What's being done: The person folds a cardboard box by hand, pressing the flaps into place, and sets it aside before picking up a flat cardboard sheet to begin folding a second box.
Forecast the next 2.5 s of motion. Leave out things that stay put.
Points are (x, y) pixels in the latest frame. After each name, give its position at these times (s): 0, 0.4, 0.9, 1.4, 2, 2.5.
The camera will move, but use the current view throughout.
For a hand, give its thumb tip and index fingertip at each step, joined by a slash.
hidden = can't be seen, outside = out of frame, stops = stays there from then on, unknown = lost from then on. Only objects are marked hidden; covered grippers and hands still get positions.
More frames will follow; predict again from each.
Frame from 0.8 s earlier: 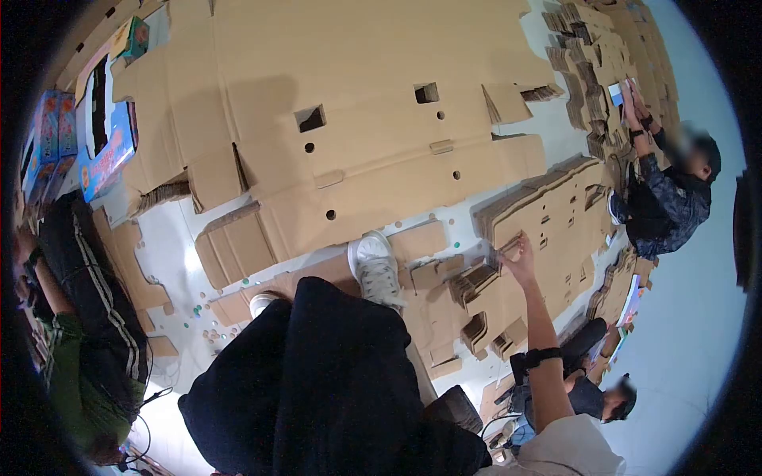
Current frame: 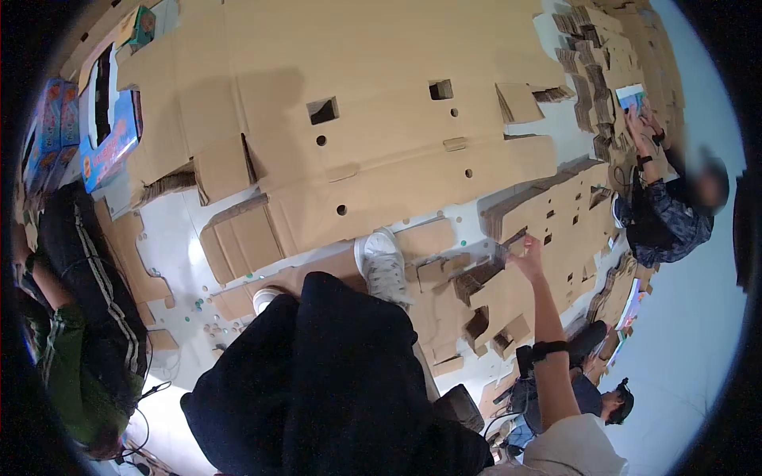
large flat die-cut cardboard sheet: (356, 79) (356, 79) (356, 79) (356, 77) (352, 68) (464, 23)
right hand: (507, 255)/(525, 237) (503, 257)/(518, 236) (419, 224)/(407, 226) (425, 167)/(380, 159) (339, 225)/(348, 203) unknown

